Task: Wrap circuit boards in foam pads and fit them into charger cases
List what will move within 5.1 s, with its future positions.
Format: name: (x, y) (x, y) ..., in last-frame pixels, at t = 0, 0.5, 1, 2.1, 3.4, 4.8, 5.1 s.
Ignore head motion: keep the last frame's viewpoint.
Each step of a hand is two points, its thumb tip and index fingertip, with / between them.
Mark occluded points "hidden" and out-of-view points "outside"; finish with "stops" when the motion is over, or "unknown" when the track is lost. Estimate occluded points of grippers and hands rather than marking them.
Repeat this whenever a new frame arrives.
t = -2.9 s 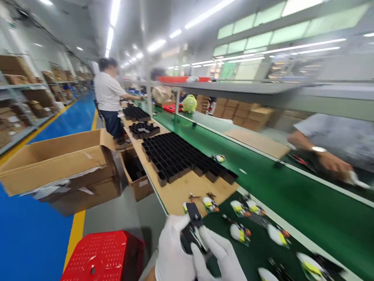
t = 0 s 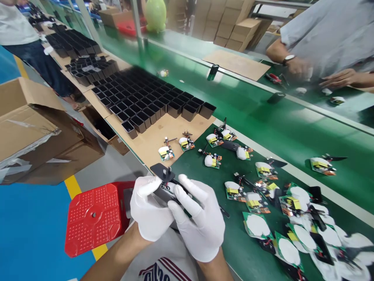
black charger case with board inside: (170, 190) (168, 186) (154, 172) (146, 144) hidden (140, 167) (141, 154)
left hand: (163, 190)/(153, 186) (175, 188)/(167, 167) (161, 181)/(146, 158) (120, 174)/(120, 166) (128, 181)/(129, 174) (140, 175)/(132, 157) (147, 163)/(139, 150)
right hand: (175, 196)/(175, 186) (176, 179)/(169, 169) (163, 168)/(139, 169) (144, 144)/(145, 140) unknown

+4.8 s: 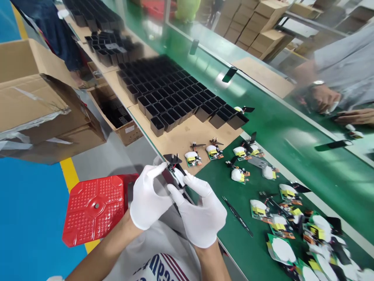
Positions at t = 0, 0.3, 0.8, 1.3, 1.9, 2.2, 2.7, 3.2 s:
black charger case with board inside: (175, 177) (173, 162) (176, 163) (168, 156) (168, 157) (168, 157) (168, 155) (184, 137)
left hand: (169, 184)/(166, 164) (173, 170)/(168, 154) (170, 173)/(172, 155) (172, 156)/(166, 151) (173, 156)/(166, 151) (173, 158)/(165, 151) (175, 160)/(165, 150) (120, 173)/(115, 168)
right hand: (171, 182)/(180, 174) (178, 166)/(183, 151) (177, 158)/(179, 148) (171, 154)/(170, 152) (168, 150)/(170, 153) (168, 156)/(166, 153) (169, 158)/(167, 151) (180, 143)/(180, 135)

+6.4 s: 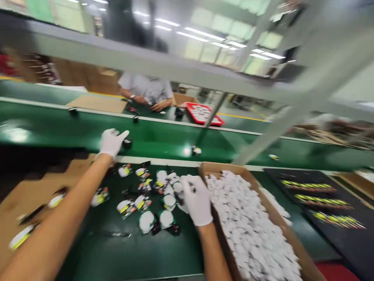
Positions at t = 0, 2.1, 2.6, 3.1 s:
circuit board with yellow transformer: (197, 151) (173, 146) (152, 185) (105, 202)
right hand: (182, 181)/(178, 182) (155, 190)/(157, 185) (146, 199)/(151, 173) unknown

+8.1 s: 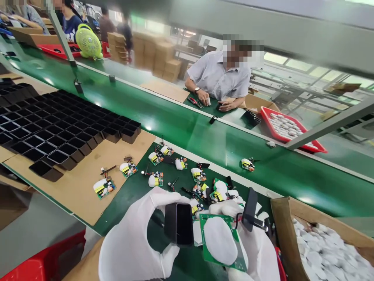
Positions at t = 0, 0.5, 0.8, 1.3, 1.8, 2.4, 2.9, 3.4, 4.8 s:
black charger case: (179, 224) (179, 233) (175, 232) (175, 231) (174, 229) (173, 227) (172, 227) (163, 229) hidden
foam-wrapped circuit board with plug cap: (221, 241) (203, 242) (196, 238) (191, 237) (188, 235) (185, 232) (180, 228) (165, 228) hidden
left hand: (167, 241)/(180, 199) (186, 252)/(191, 212) (178, 246)/(187, 210) (179, 244)/(187, 210) (174, 239)/(186, 209) (175, 237)/(185, 209) (170, 235)/(183, 206) (159, 246)/(159, 206) unknown
right hand: (216, 269)/(221, 203) (197, 266)/(203, 211) (187, 271)/(197, 209) (183, 262)/(194, 209) (183, 254)/(194, 209) (179, 254)/(189, 213) (171, 243)/(182, 210) (203, 164)/(203, 158) unknown

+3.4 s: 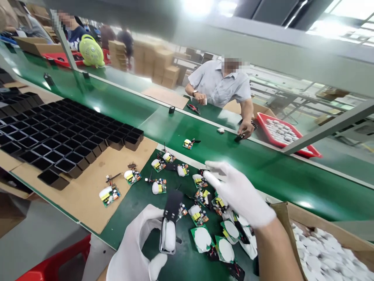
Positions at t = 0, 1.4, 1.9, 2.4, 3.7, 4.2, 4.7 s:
black charger case: hidden hidden hidden (147, 235) (163, 248) (164, 246) (165, 244)
foam-wrapped circuit board with plug cap: (202, 239) hidden hidden (201, 225) (180, 242) (178, 241) (173, 237)

